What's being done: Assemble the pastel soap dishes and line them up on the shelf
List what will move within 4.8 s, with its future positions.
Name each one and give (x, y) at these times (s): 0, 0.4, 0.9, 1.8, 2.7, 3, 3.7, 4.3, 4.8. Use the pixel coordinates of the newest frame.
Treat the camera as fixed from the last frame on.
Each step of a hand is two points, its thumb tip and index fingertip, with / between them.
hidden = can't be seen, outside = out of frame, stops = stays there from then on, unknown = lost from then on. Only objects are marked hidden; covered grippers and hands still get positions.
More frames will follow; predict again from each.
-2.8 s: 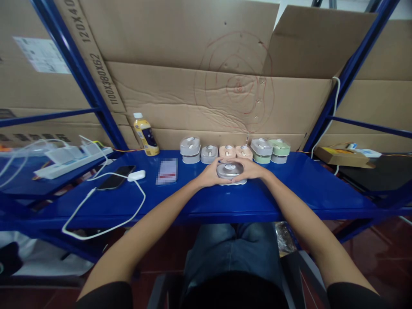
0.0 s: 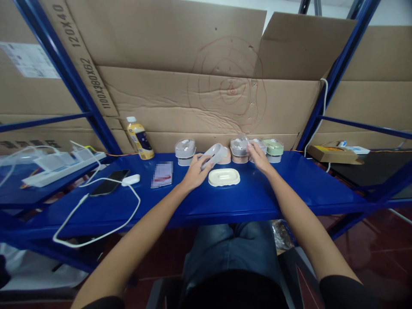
gray soap dish with clear lid: (214, 156) (225, 174) (225, 172) (217, 176) (205, 155) stops
gray soap dish with clear lid: (185, 149) (185, 149) (185, 149) (185, 149) (185, 148) (187, 146) (226, 174) (216, 154) (225, 171)
left hand: (212, 164)/(213, 158) (228, 184)/(221, 158) (229, 186)/(221, 158) (210, 188)/(211, 171) (204, 150)/(198, 140) (194, 150)/(180, 142) (224, 188)/(224, 160) (213, 163)/(214, 158) (226, 184)/(223, 160)
right hand: (246, 146)/(243, 143) (232, 173)/(230, 157) (226, 183)/(220, 163) (221, 184)/(216, 166) (226, 166)/(226, 162) (227, 165)/(227, 161) (225, 180)/(223, 158) (239, 155)/(243, 147) (232, 179)/(225, 160)

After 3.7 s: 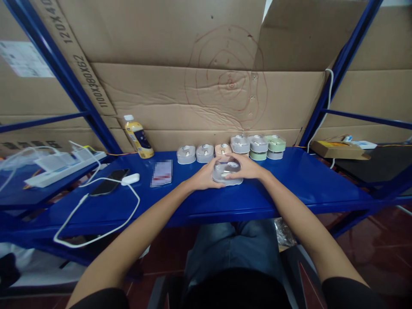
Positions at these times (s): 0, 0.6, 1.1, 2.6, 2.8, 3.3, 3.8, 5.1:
gray soap dish with clear lid: (226, 172) (215, 152) (225, 169) (222, 143) stops
gray soap dish with clear lid: (186, 154) (186, 154) (186, 154) (186, 154) (186, 154) (186, 154) (188, 152) (226, 172)
left hand: (225, 186)/(224, 157) (213, 161)/(214, 155) (227, 182)/(223, 157) (231, 144)/(217, 140) (226, 145)/(219, 140) (219, 141)/(217, 135) (197, 158)/(185, 150) (223, 180)/(227, 173)
right hand: (226, 178)/(223, 156) (239, 152)/(243, 144) (232, 177)/(225, 157) (244, 143)/(241, 146) (244, 142)/(241, 147) (243, 143)/(240, 148) (243, 144)/(239, 148) (239, 153)/(241, 148)

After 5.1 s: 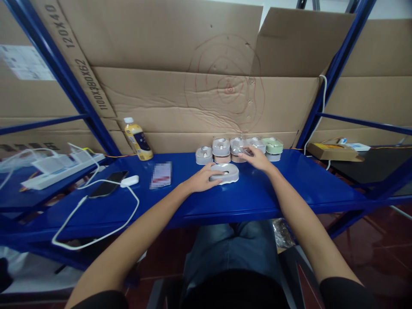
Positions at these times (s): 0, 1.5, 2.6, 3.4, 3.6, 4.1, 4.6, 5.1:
gray soap dish with clear lid: (225, 173) (224, 173) (204, 147) stops
green soap dish with clear lid: (274, 145) (274, 145) (272, 146) (274, 148) (273, 147) (273, 146) (276, 142) (227, 171)
left hand: (222, 182)/(226, 174) (226, 185)/(225, 163) (208, 145)/(196, 143) (198, 148)/(194, 146) (198, 149)/(194, 147) (199, 147)/(192, 141) (216, 153)/(212, 142) (222, 182)/(221, 157)
right hand: (238, 155)/(240, 150) (223, 186)/(218, 165) (282, 140)/(277, 144) (268, 154)/(281, 147) (267, 154)/(282, 145) (266, 153)/(284, 141) (271, 148)/(286, 137) (238, 184)/(232, 159)

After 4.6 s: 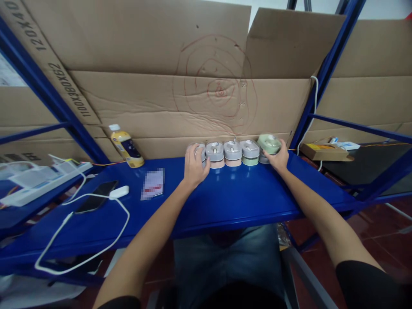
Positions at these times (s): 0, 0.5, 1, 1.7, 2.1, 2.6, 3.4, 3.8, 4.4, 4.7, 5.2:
green soap dish with clear lid: (269, 143) (219, 178) (221, 182) (215, 171) (215, 173) (224, 179) (225, 184) (280, 177) (278, 153) stops
gray soap dish with clear lid: (264, 159) (264, 159) (264, 159) (264, 159) (264, 159) (264, 159) (264, 159) (264, 159) (264, 159) (264, 156) (271, 171)
left hand: (209, 158)/(205, 147) (216, 189)/(214, 162) (224, 194)/(222, 167) (212, 175)/(215, 172) (214, 177)/(215, 172) (226, 192)/(222, 166) (228, 198)/(224, 166) (226, 191)/(223, 170) stops
right hand: (264, 149)/(279, 138) (231, 190)/(225, 163) (225, 195)/(220, 170) (244, 174)/(242, 162) (244, 168)/(244, 157) (229, 189)/(221, 168) (229, 195)/(222, 172) (280, 183)/(281, 166) (282, 147)/(290, 146) (261, 165)/(261, 151) (265, 174)/(274, 162)

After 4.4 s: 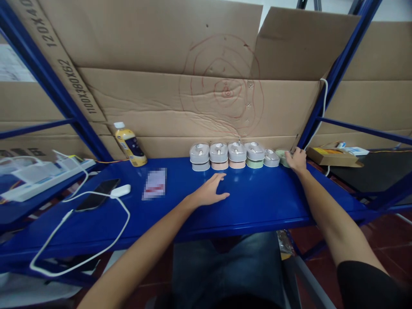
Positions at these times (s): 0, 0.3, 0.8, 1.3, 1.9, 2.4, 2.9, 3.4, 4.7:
gray soap dish with clear lid: (271, 158) (270, 159) (278, 175) (230, 189) (215, 166) (232, 187) (233, 188) (275, 178) (272, 157)
left hand: (229, 195)/(228, 175) (229, 195)/(228, 176) (231, 196)/(228, 174) (231, 202)/(230, 172) (216, 173)/(214, 168) (232, 201)/(226, 166) (233, 203)/(228, 167) (230, 195)/(226, 170) (228, 193)/(226, 173)
right hand: (287, 151)/(296, 150) (266, 168)/(266, 154) (270, 178)/(279, 166) (239, 177)/(239, 157) (253, 163)/(255, 154) (236, 199)/(225, 175) (233, 200)/(223, 177) (271, 184)/(281, 167) (261, 157)/(273, 144)

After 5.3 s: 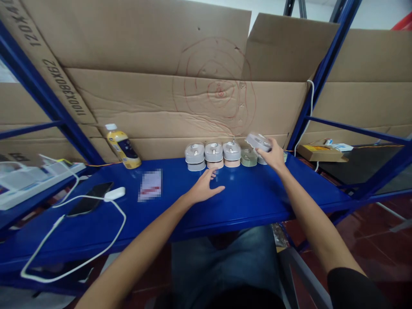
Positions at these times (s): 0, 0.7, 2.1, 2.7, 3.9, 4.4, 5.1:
gray soap dish with clear lid: (232, 150) (232, 150) (232, 150) (232, 150) (232, 150) (229, 150) (226, 186)
gray soap dish with clear lid: (259, 142) (224, 183) (225, 180) (229, 185) (275, 146) stops
left hand: (224, 188)/(219, 168) (225, 199)/(222, 170) (226, 194)/(220, 165) (226, 198)/(225, 171) (223, 188)/(220, 170) (222, 187)/(221, 171) (223, 200)/(223, 172)
right hand: (257, 149)/(266, 139) (227, 200)/(221, 171) (227, 191)/(218, 170) (226, 196)/(223, 174) (271, 145)/(284, 137) (223, 157)/(233, 145) (239, 200)/(225, 175)

